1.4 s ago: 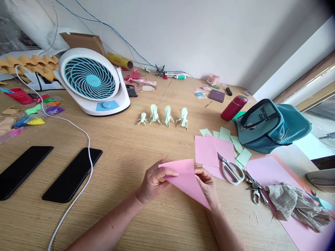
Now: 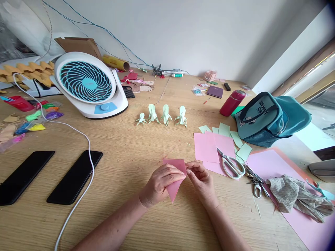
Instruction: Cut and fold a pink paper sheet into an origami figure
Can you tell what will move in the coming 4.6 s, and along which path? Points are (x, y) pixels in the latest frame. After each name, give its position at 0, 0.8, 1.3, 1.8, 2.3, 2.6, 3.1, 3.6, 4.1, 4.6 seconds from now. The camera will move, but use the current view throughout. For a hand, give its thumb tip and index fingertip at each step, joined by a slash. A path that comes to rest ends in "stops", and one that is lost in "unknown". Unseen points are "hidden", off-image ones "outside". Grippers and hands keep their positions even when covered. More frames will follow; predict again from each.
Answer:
folded pink paper sheet: (175, 178) (172, 174) (171, 173) (172, 173) (180, 163) (183, 162) (185, 160) (192, 165) (191, 164) (188, 162)
left hand: (179, 180)/(187, 178) (178, 178)/(187, 176) (177, 175)/(183, 173) (180, 175)/(183, 173) (175, 168)/(181, 166) (176, 169)/(182, 167) (172, 163)/(171, 155) (172, 169)/(171, 169) (172, 169)/(170, 170) (169, 167)/(167, 166)
right hand: (187, 171)/(187, 165) (184, 174)/(182, 170) (184, 174)/(183, 174) (185, 173)/(184, 175) (190, 168)/(190, 170) (195, 166)/(194, 168) (199, 166)/(199, 168) (204, 172)/(204, 168) (204, 169)/(204, 168) (198, 168)/(198, 168)

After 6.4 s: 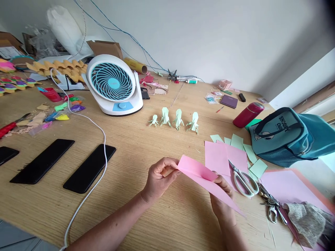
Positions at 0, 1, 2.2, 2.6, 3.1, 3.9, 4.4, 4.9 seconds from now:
folded pink paper sheet: (202, 175) (204, 177) (199, 166) (196, 168) (196, 168) (194, 193) (189, 175) (186, 177)
left hand: (182, 172)/(177, 171) (182, 174)/(186, 171) (185, 169)/(181, 172) (187, 173)/(185, 170) (189, 177)/(190, 172) (189, 185)/(196, 183) (192, 185)/(194, 185) (190, 185)/(191, 183)
right hand: (206, 188)/(211, 184) (208, 185)/(211, 184) (208, 174)/(207, 177) (204, 175)/(204, 178) (204, 177)/(204, 178) (193, 187)/(193, 185) (194, 183)/(194, 187) (199, 181)/(196, 188)

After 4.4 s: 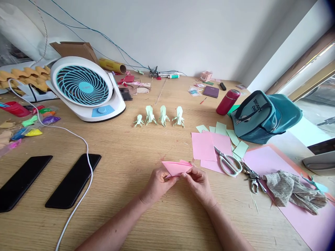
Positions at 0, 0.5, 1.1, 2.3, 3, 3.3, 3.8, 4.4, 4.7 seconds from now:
folded pink paper sheet: (176, 168) (175, 170) (173, 170) (173, 171) (185, 162) (184, 161) (169, 171) (171, 173) (176, 169)
left hand: (180, 177)/(183, 176) (179, 177)/(181, 175) (181, 176)/(184, 173) (180, 177)/(183, 177) (175, 172)/(175, 171) (171, 163)/(170, 162) (170, 164)/(169, 163) (169, 169)/(169, 158) (169, 164)/(170, 159)
right hand: (182, 174)/(182, 179) (186, 172)/(184, 179) (184, 172)/(180, 177) (184, 174)/(179, 180) (196, 164)/(194, 175) (193, 167)/(188, 168) (183, 175)/(176, 169) (171, 186)/(177, 159) (184, 168)/(184, 158)

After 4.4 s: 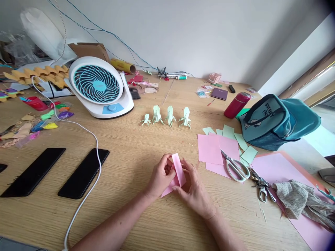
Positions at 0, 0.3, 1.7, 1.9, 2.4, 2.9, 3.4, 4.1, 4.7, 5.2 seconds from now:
folded pink paper sheet: (176, 173) (181, 169) (176, 174) (175, 173) (183, 174) (184, 169) (186, 162) (183, 161) (181, 160) (186, 171)
left hand: (175, 168)/(175, 158) (174, 164)/(175, 159) (177, 167)/(176, 169) (176, 164)/(174, 166) (176, 166)/(174, 166) (177, 170)/(173, 168) (175, 165)/(174, 168) (173, 161)/(169, 166) (171, 160)/(173, 157) (180, 171)/(186, 167)
right hand: (176, 186)/(183, 160) (190, 169)/(190, 159) (183, 174)/(183, 163) (181, 177)/(181, 166) (192, 169)/(191, 171) (194, 172)/(194, 171) (197, 169)/(197, 176) (195, 167)/(197, 163) (192, 171)/(191, 166) (192, 172)/(194, 168)

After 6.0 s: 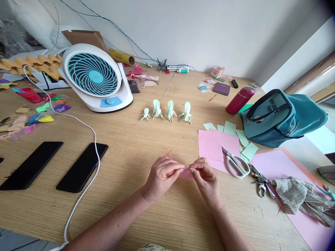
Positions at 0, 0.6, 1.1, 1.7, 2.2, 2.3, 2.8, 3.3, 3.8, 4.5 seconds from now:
folded pink paper sheet: (186, 172) (192, 169) (193, 170) (193, 170) (189, 170) (183, 169) (175, 170) (177, 171) (174, 170) (174, 169)
left hand: (181, 168)/(186, 168) (179, 166)/(182, 159) (180, 167)/(184, 160) (181, 170)/(184, 159) (174, 160)/(180, 159) (171, 157)/(177, 156) (168, 156)/(173, 154) (169, 156)/(175, 158) (168, 153)/(172, 155) (171, 155)/(173, 155)
right hand: (191, 168)/(190, 170) (203, 160)/(202, 164) (203, 160)/(202, 164) (204, 161)/(202, 163) (200, 162)/(199, 164) (196, 164)/(196, 165) (186, 167)/(185, 171) (188, 167)/(188, 171) (185, 168)/(185, 174) (186, 168)/(187, 174)

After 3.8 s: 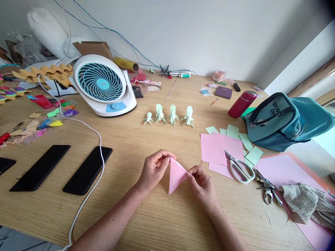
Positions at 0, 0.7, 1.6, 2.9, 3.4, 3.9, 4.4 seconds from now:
folded pink paper sheet: (176, 174) (177, 173) (177, 178) (179, 182) stops
left hand: (171, 157)/(174, 159) (174, 159)/(175, 159) (177, 162)/(175, 164) (188, 174)/(184, 174) (183, 170)/(180, 172) (183, 171)/(180, 174) (181, 169)/(179, 170)
right hand: (187, 172)/(188, 178) (189, 172)/(189, 179) (188, 173)/(189, 180) (187, 176)/(189, 184) stops

